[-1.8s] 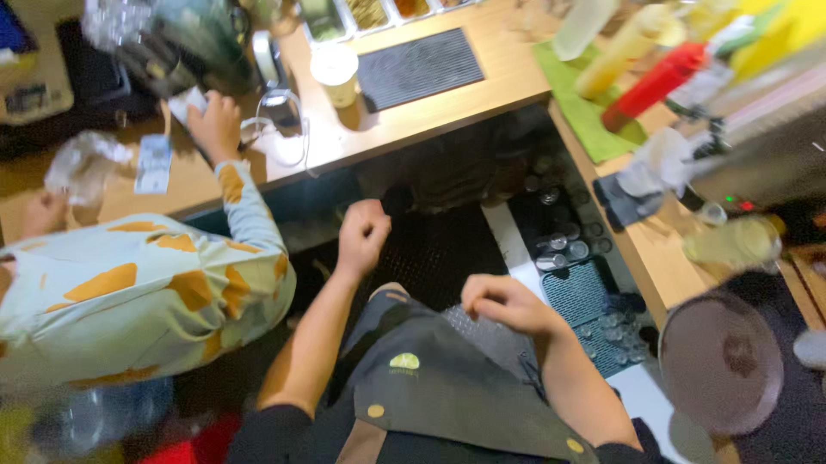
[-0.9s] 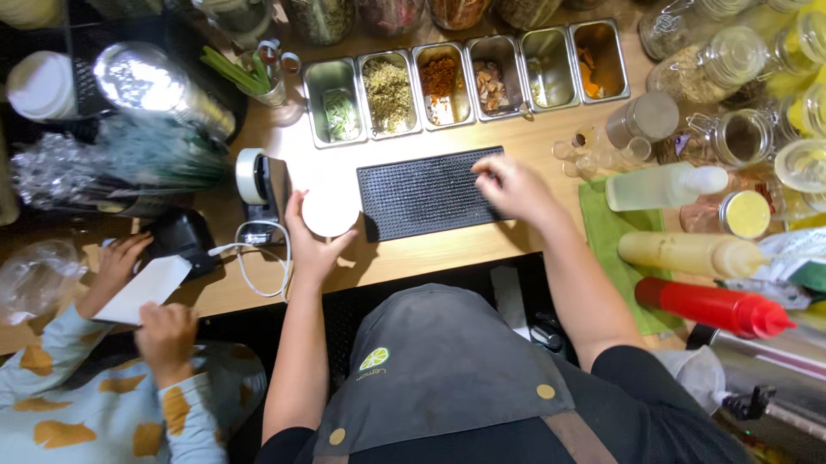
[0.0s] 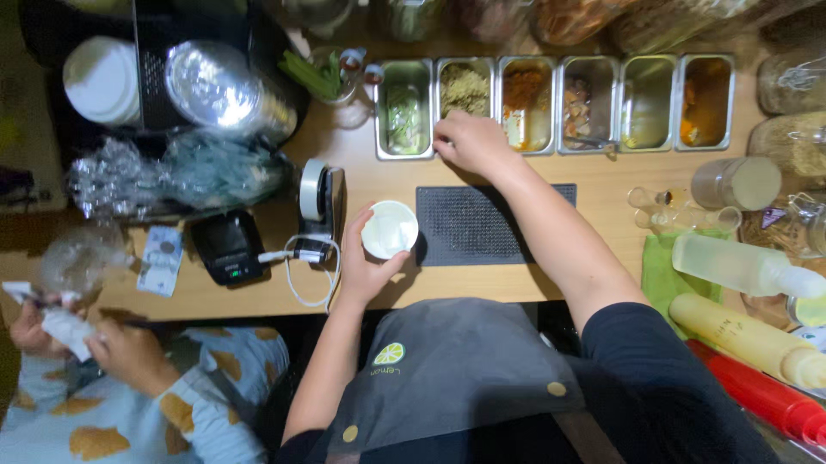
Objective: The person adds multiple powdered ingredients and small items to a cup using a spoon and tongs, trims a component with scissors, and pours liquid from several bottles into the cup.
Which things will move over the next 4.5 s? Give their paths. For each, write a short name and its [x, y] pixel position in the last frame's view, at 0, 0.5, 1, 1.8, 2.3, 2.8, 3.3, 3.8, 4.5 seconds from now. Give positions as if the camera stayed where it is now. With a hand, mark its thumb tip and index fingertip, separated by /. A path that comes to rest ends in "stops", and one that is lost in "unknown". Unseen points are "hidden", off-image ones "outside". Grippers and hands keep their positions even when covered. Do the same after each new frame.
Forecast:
white paper cup: [390, 231] [403, 218] [400, 218] [397, 217] [395, 220] [389, 202] [403, 176] [348, 249] [407, 186]
white tea filter bag: [391, 229] [398, 212] [398, 211] [396, 213] [394, 216] [393, 202] [385, 142] [356, 174] [414, 167]
metal spoon with pale blue handle: hidden [474, 141] [477, 145] [467, 132] [464, 148] [464, 167] [477, 146] [485, 134] [482, 141]
left hand: [404, 254]/[369, 212] [410, 237]/[380, 191] [409, 238]/[380, 191] [408, 239]/[380, 193] [407, 240]/[378, 195] [407, 226]/[371, 183] [375, 163]/[379, 135] [315, 184]/[395, 167] [427, 190]/[402, 147]
right hand: [436, 148]/[440, 140] [472, 136]/[471, 131] [484, 157]/[482, 151] [469, 144]/[469, 141] [471, 151]/[468, 151] [476, 171]/[472, 168] [497, 140]/[487, 138] [517, 137]/[505, 131] [522, 145]/[507, 138]

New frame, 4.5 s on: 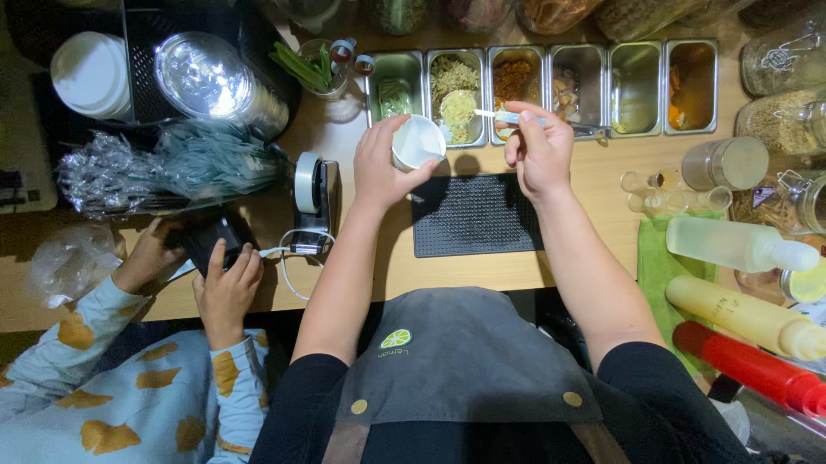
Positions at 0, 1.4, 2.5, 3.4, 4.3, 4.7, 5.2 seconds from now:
white paper cup: [418, 144] [349, 193] [415, 165] [413, 167] [415, 171] [412, 170] [417, 165]
white tea filter bag: [418, 139] [349, 193] [416, 165] [417, 163] [417, 167] [415, 167] [421, 158]
metal spoon with pale blue handle: [485, 112] [485, 100] [436, 173] [461, 131] [455, 122] [459, 131] [482, 124]
left hand: [431, 163]/[405, 120] [381, 218]/[318, 180] [430, 188]/[400, 143] [427, 193]/[398, 139] [428, 198]/[400, 141] [427, 197]/[396, 140] [436, 189]/[400, 138]
right hand: [525, 113]/[510, 108] [524, 102]/[510, 97] [461, 186]/[443, 175] [469, 132]/[466, 128] [458, 122]/[456, 121] [466, 130]/[464, 132] [500, 113]/[492, 112]

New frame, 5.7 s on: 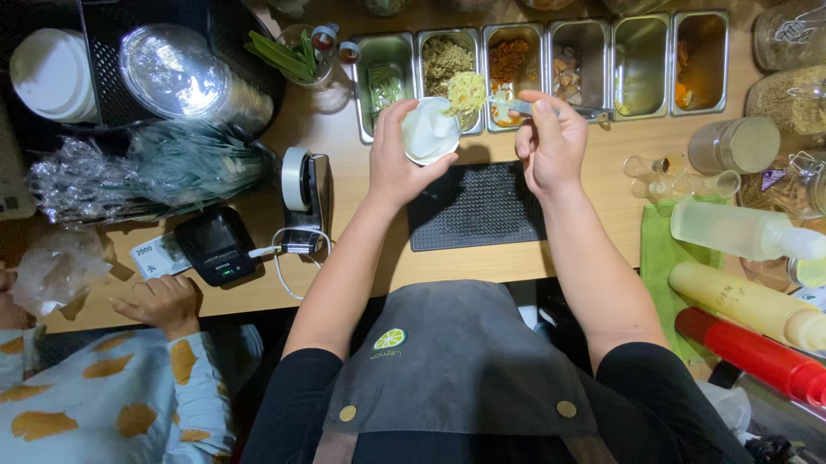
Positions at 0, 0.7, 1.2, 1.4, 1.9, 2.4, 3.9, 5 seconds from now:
white paper cup: [429, 131] [431, 133] [404, 160] [407, 161] [409, 153] [415, 152] [431, 130] [432, 155]
white tea filter bag: [432, 125] [433, 126] [407, 152] [409, 153] [413, 145] [417, 144] [433, 125] [439, 147]
metal spoon with pale blue handle: [496, 101] [498, 98] [455, 98] [456, 96] [478, 84] [479, 88] [507, 87] [481, 96]
left hand: [450, 156]/[411, 103] [451, 160]/[409, 107] [427, 185]/[385, 136] [429, 185]/[389, 135] [433, 179]/[390, 127] [437, 177]/[395, 124] [449, 156]/[412, 99] [450, 181]/[415, 123]
right hand: [540, 103]/[525, 98] [530, 108]/[519, 100] [464, 96]/[463, 94] [459, 85]/[459, 89] [494, 70]/[487, 72] [508, 74]/[497, 79] [549, 84]/[536, 83] [491, 102]/[483, 94]

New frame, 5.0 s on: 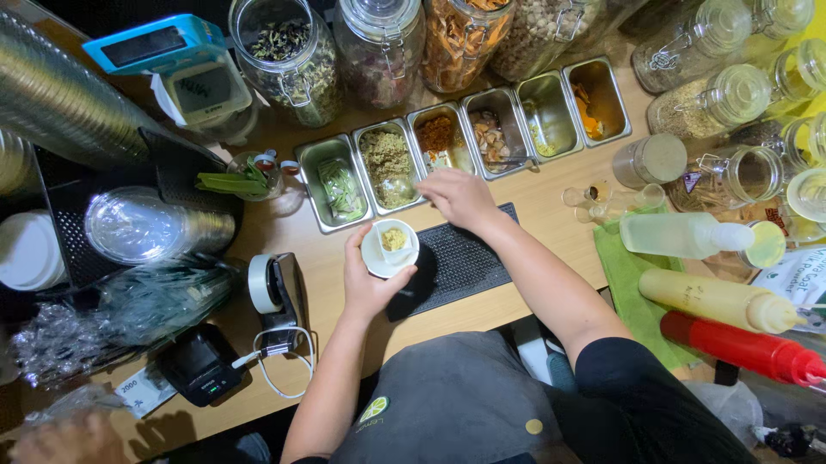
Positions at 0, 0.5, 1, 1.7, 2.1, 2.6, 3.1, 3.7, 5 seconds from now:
white paper cup: [390, 249] [398, 256] [398, 259] [399, 260] [398, 260] [404, 261] stops
white tea filter bag: [394, 241] [401, 250] [400, 252] [402, 253] stops
metal spoon with pale blue handle: [419, 188] [434, 150] [436, 169] [438, 167] [449, 172] [455, 172] [454, 182] [423, 258] [447, 157]
left hand: [412, 268]/[368, 225] [417, 276]/[378, 232] [417, 278]/[378, 234] [418, 280]/[378, 236] [418, 280]/[377, 236] [425, 284]/[380, 237] [423, 280]/[383, 242] stops
right hand: [429, 191]/[421, 186] [440, 149]/[434, 145] [442, 165]/[442, 167] [443, 168]/[445, 170] [454, 172]/[453, 173] [459, 163]/[457, 169] [485, 175]/[472, 175] [446, 265]/[437, 259] [450, 153]/[452, 156]

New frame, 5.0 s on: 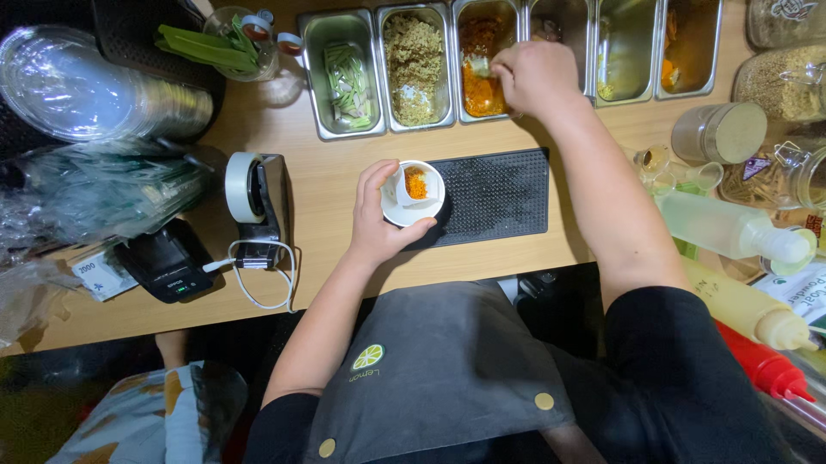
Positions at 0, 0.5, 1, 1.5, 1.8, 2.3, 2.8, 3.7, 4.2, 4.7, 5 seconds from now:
metal spoon with pale blue handle: [490, 71] [492, 111] [505, 89] [444, 189] [437, 200] [492, 127] [484, 91] [471, 149] [452, 182] [558, 71] [637, 32]
right hand: [496, 67]/[497, 71] [504, 109]/[501, 108] [541, 80]/[527, 82] [476, 193]/[464, 187] [470, 216]/[455, 210] [507, 130]/[502, 122] [491, 78]/[489, 79] [517, 141]/[504, 140] [498, 191]/[485, 185] [580, 85]/[570, 78] [639, 22]/[638, 19]

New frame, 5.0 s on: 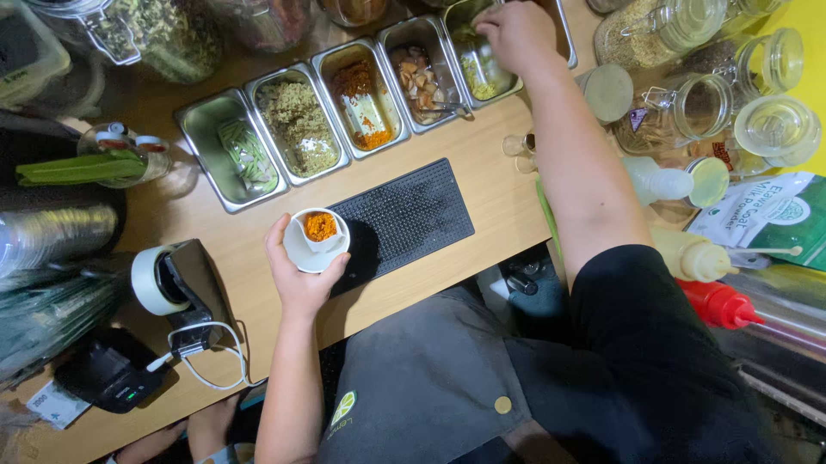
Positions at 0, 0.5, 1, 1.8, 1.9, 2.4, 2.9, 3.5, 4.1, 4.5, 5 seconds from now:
white paper cup: [316, 240] [314, 237] [311, 240] [311, 239] [312, 240] [303, 251] stops
white tea filter bag: [320, 231] [318, 228] [315, 230] [316, 229] [318, 230] [313, 234] [315, 239] [312, 232] [312, 235] [317, 244] [313, 254]
metal spoon with pale blue handle: [480, 34] [484, 62] [500, 42] [345, 191] [344, 197] [317, 245] [331, 245] [370, 120] [368, 150] stops
left hand: [344, 256]/[285, 218] [343, 254]/[282, 216] [340, 256]/[280, 218] [349, 246]/[282, 214] [350, 247]/[283, 214] [315, 253]/[284, 231] [307, 255]/[302, 249] [305, 254]/[302, 248] [316, 261]/[314, 255] [303, 259]/[297, 240] [294, 267]/[278, 269]
right hand: [478, 25]/[477, 22] [482, 43]/[481, 49] [523, 7]/[522, 15] [375, 160]/[370, 165] [371, 171]/[367, 174] [356, 249]/[335, 247] [365, 238]/[353, 235] [386, 129]/[378, 118] [331, 262]/[323, 249] [357, 248]/[336, 250] [339, 243]/[335, 235]

